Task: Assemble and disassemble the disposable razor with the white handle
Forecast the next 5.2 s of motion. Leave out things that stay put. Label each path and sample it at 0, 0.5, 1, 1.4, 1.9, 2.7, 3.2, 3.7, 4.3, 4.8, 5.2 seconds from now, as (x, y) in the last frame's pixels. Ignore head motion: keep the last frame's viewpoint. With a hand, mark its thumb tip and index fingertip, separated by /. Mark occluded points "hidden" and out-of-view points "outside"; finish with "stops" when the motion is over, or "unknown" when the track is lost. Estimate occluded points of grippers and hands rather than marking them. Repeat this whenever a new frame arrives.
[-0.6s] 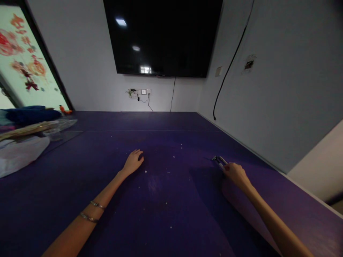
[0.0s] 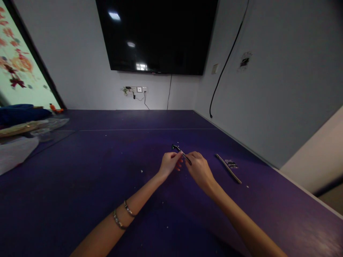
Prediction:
black and silver razor handle: (184, 156) (173, 158) (157, 166) (158, 167) stops
white toothbrush: (229, 168) (229, 168) (229, 168) (225, 165) (224, 164) (169, 166) stops
clear pack of razor cartridges: (232, 164) (232, 164) (232, 164) (232, 164) (232, 164) (232, 164) (232, 164) (232, 164) (232, 164) (232, 163) (211, 160)
black razor cartridge head: (176, 147) (169, 151) (157, 157) stops
left hand: (182, 152)/(183, 159) (175, 156)/(173, 164) (158, 162)/(156, 165) (161, 163)/(157, 167) (161, 165)/(157, 169) (163, 167)/(159, 170) (163, 166)/(159, 169) (161, 160)/(158, 167) (143, 147)/(142, 155) (144, 149)/(143, 156) (144, 150)/(144, 157)
right hand: (187, 159)/(183, 158) (178, 165)/(177, 163) (225, 166)/(224, 168) (228, 171)/(232, 174) (227, 169)/(230, 174) (169, 167)/(172, 170) (166, 168)/(170, 171) (176, 162)/(181, 167) (236, 165)/(232, 157) (234, 167)/(227, 158) (212, 162)/(209, 152)

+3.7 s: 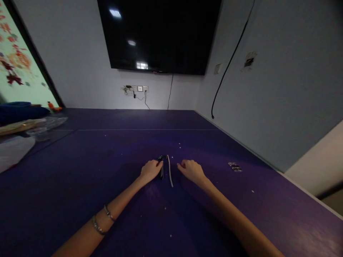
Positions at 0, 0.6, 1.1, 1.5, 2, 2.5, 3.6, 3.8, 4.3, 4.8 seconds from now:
clear pack of razor cartridges: (235, 167) (235, 167) (236, 165) (214, 162) (178, 164) stops
left hand: (162, 161)/(159, 169) (143, 148)/(142, 156) (145, 150)/(143, 158) (145, 151)/(144, 159) (145, 152)/(145, 160) (145, 152)/(144, 160) (140, 156)/(136, 151) (139, 156)/(136, 151) (139, 156)/(136, 152) (155, 161)/(154, 163)
right hand: (178, 164)/(183, 169) (240, 168)/(235, 159) (237, 169)/(230, 161) (215, 165)/(211, 154) (179, 169)/(175, 157) (177, 170)/(174, 158) (201, 159)/(199, 155) stops

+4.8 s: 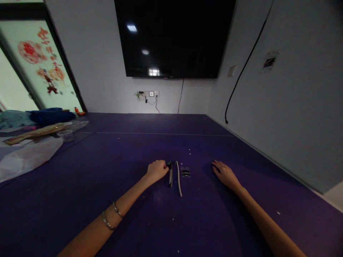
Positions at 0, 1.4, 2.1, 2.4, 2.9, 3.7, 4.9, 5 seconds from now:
black and silver razor handle: (170, 175) (154, 168) (155, 170) (156, 165) (168, 160) (172, 165) stops
white toothbrush: (178, 178) (178, 178) (178, 178) (178, 178) (178, 178) (179, 179) (197, 164) (197, 162)
black razor cartridge head: (170, 163) (160, 159) (162, 161) hidden hidden hidden hidden hidden
left hand: (164, 166)/(163, 168) (158, 159)/(161, 163) (160, 159)/(160, 165) (159, 156)/(163, 161) (171, 154)/(172, 155) (177, 163)/(174, 162) (182, 170)/(178, 167) (182, 169)/(178, 168)
right hand: (214, 168)/(211, 163) (214, 168)/(212, 163) (214, 168)/(211, 163) (214, 168)/(211, 163) (214, 168)/(211, 163) (176, 181)/(181, 184) (204, 164)/(198, 161) (204, 164)/(197, 161)

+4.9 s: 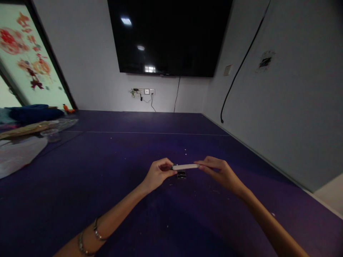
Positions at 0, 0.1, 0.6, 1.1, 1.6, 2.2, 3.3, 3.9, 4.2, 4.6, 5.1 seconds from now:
white toothbrush: (193, 166) (193, 165) (195, 165) (193, 166) (194, 170) (196, 169) (198, 169) (196, 171) (195, 171) (194, 170) (203, 163)

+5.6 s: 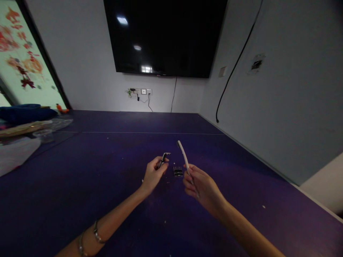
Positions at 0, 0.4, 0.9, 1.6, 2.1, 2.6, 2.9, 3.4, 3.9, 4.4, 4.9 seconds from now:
white toothbrush: (189, 168) (183, 175) (183, 178) (177, 192) (183, 181) (179, 183) (180, 184) (180, 182) (177, 189) (179, 189) (189, 174)
right hand: (187, 169)/(186, 169) (183, 171)/(181, 177) (183, 177)/(180, 185) (179, 185)/(174, 195) (182, 180)/(179, 187) (179, 181)/(177, 189) (180, 183)/(178, 190) (179, 182)/(178, 188) (178, 185)/(175, 193) (180, 185)/(177, 192) (190, 175)/(183, 176)

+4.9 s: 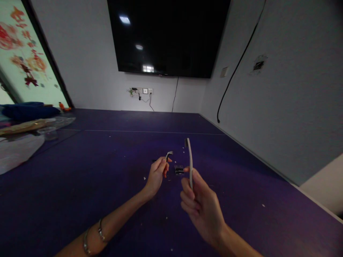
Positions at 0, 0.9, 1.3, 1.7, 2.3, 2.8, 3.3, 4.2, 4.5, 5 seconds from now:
black and silver razor handle: (166, 160) (170, 171) (174, 179) (175, 179) (173, 173) (175, 172) (175, 172) (169, 164) stops
white toothbrush: (191, 171) (191, 165) (191, 166) (192, 165) (196, 158) (195, 163) (197, 163) (182, 176) (178, 192) (180, 185)
left hand: (167, 158)/(172, 163) (171, 165)/(174, 175) (177, 176)/(176, 185) (177, 177)/(176, 186) (174, 165)/(181, 172) (179, 173)/(181, 177) (179, 173)/(181, 176) (174, 164)/(172, 169) (174, 165)/(173, 169) (176, 167)/(174, 170)
right hand: (192, 173)/(185, 173) (192, 163)/(192, 168) (190, 164)/(192, 168) (192, 163)/(193, 167) (197, 156)/(198, 163) (196, 160)/(198, 166) (197, 160)/(198, 164) (180, 167)/(177, 174) (178, 180)/(174, 191) (179, 179)/(176, 193)

